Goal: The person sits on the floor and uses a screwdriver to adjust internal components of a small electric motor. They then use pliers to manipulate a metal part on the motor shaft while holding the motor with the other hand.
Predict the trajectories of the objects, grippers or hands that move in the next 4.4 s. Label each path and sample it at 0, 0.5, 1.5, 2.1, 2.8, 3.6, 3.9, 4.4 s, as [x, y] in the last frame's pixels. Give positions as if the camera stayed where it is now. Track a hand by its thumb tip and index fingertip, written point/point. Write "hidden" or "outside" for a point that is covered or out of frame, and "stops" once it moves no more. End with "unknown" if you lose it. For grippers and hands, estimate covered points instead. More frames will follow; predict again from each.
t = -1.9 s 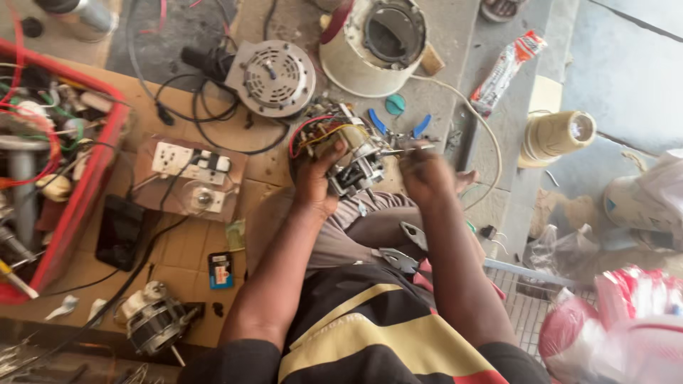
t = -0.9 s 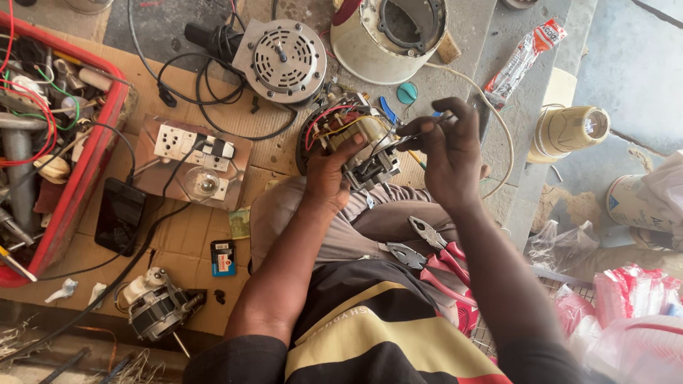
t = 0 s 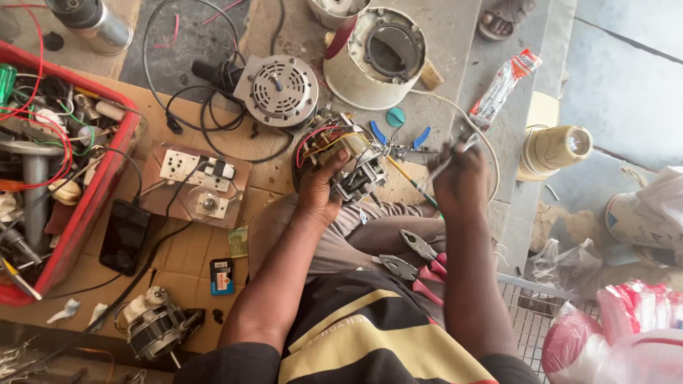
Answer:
electric motor with red and yellow wires: [345, 160] [347, 167] [352, 169] [353, 173] [349, 170] stops
small steel spanner: [450, 158] [388, 222] [392, 229] [386, 234] stops
left hand: [348, 149]/[340, 129] [348, 163]/[345, 143] [356, 178]/[355, 149] [359, 182]/[357, 150] [351, 178]/[349, 150] [349, 172]/[347, 145] [353, 172]/[349, 145] [355, 175]/[349, 147]
right hand: [453, 131]/[452, 125] [393, 175]/[381, 188] [389, 188]/[388, 190] [393, 191]/[394, 197] [389, 187]/[389, 194] [391, 179]/[387, 188] [392, 186]/[388, 193] [395, 184]/[393, 192]

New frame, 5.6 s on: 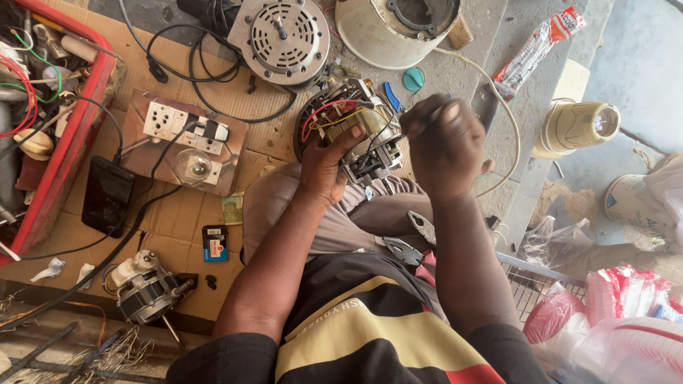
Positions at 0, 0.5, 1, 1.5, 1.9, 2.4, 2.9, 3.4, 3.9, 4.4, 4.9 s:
small steel spanner: [411, 130] [359, 156] [379, 124] [419, 120] [419, 121] [393, 153] [388, 150] [406, 147] [388, 144] [401, 142] [388, 140]
left hand: [360, 130]/[352, 108] [358, 127]/[354, 110] [358, 125]/[359, 112] [362, 124]/[358, 113] [355, 121]/[356, 103] [358, 124]/[356, 114] [350, 124]/[348, 113] [365, 109]/[362, 102] [363, 101]/[357, 106] [346, 105]/[339, 112] [387, 115]/[288, 80]
right hand: [456, 109]/[433, 118] [370, 158]/[366, 151] [372, 130]/[377, 124] [467, 85]/[455, 87] [429, 122]/[430, 111] [410, 159]/[412, 166] [418, 162]/[411, 169] [409, 155]/[400, 149] [406, 150]/[390, 148] [416, 147]/[402, 141] [412, 142]/[405, 144]

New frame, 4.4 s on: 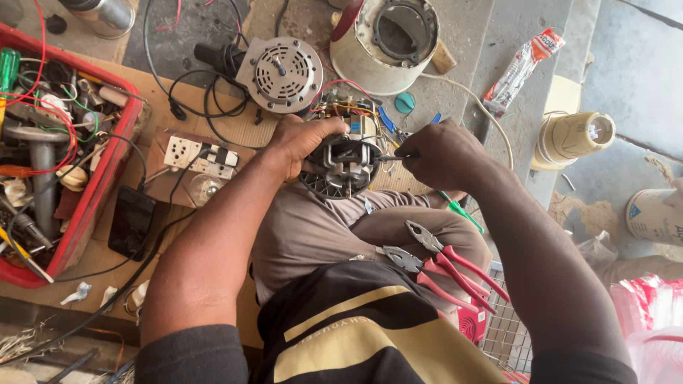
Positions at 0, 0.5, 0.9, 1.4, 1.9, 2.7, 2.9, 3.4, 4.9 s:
electric motor with red and yellow wires: [348, 147] [356, 150] [351, 149] [350, 148] [347, 149] [340, 149] [340, 149] [337, 148] [472, 126]
small steel spanner: [397, 158] [384, 157] [397, 159] [386, 164] [379, 167] [379, 169] [378, 170] [378, 168] hidden
left hand: [344, 127]/[338, 134] [382, 134]/[290, 110] [380, 142]/[314, 129] [371, 144]/[342, 143] [366, 148]/[351, 142] [361, 147]/[351, 139] [363, 145]/[353, 141] [361, 139]/[352, 129] [481, 206]/[419, 100]
right hand: [412, 162]/[398, 157] [406, 157]/[401, 159] [399, 166]/[396, 159] [386, 171]/[403, 170] [388, 172]/[405, 178] [390, 125]/[380, 153] [391, 122]/[377, 146] [376, 137]/[370, 164] [493, 173]/[457, 107]

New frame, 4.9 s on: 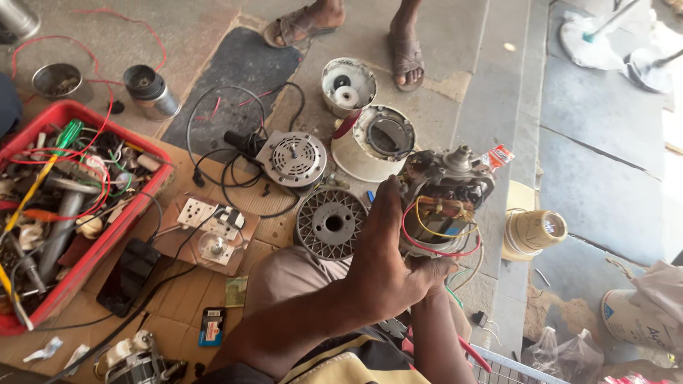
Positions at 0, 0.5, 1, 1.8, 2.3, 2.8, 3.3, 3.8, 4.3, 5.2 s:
electric motor with red and yellow wires: [443, 203] [431, 202] [412, 199] [388, 208] [372, 191] [370, 183] [381, 189] [378, 195] [366, 195] [361, 181]
left hand: [453, 265]/[401, 177] [434, 252]/[391, 181] [426, 233]/[415, 185] [397, 229]/[396, 191] [382, 206]/[376, 175] [382, 202]/[373, 164] [395, 215]/[379, 173] [387, 223]/[387, 185] [367, 219]/[369, 177] [370, 200]/[365, 162]
right hand: [464, 244]/[432, 192] [463, 239]/[418, 191] [435, 220]/[399, 208] [423, 229]/[397, 210] [410, 251]/[392, 251] [402, 248]/[410, 235] [411, 243]/[410, 243] [409, 254]/[403, 260] [407, 254]/[394, 270] [400, 245]/[412, 226]

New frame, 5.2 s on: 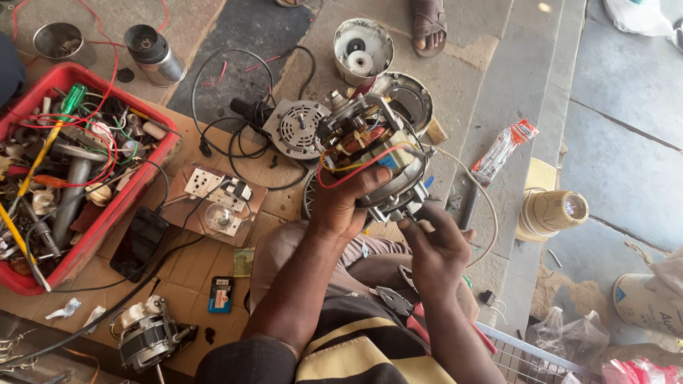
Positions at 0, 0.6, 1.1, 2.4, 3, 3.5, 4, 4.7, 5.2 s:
electric motor with red and yellow wires: [371, 156] [366, 154] [408, 187] [334, 196] [344, 191] [353, 189] stops
small steel spanner: hidden hidden hidden [384, 217] [395, 221] [439, 200] [422, 195] [376, 210] [387, 202]
left hand: [381, 176]/[377, 135] [375, 168]/[367, 129] [400, 236]/[383, 189] [335, 208]/[338, 195] [355, 199]/[358, 190] [371, 190]/[368, 188] [371, 186]/[368, 187] [371, 184]/[369, 189] [374, 194]/[371, 188]
right hand: [410, 223]/[423, 204] [404, 216]/[400, 213] [450, 213]/[410, 188] [370, 224]/[372, 223] [383, 211]/[384, 211] [441, 195]/[436, 192] [409, 195]/[405, 191] [370, 211]/[372, 199] [378, 191]/[388, 173]

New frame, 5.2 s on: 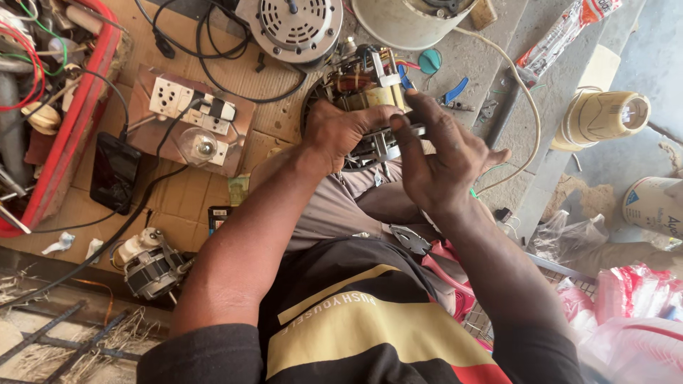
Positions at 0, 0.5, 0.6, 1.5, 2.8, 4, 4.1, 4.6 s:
small steel spanner: [410, 128] [430, 141] [430, 140] [454, 121] hidden hidden hidden hidden
left hand: [392, 112]/[388, 103] [401, 117]/[397, 106] [401, 119]/[398, 106] [395, 117]/[387, 109] [375, 141]/[370, 101] [385, 141]/[379, 99] [385, 141]/[379, 98] [393, 150]/[393, 109]
right hand: [400, 116]/[416, 91] [437, 133]/[443, 128] [440, 133]/[448, 128] [474, 110]/[480, 99] [403, 166]/[401, 120] [422, 151]/[402, 114] [428, 144]/[395, 119] [414, 162]/[399, 126]

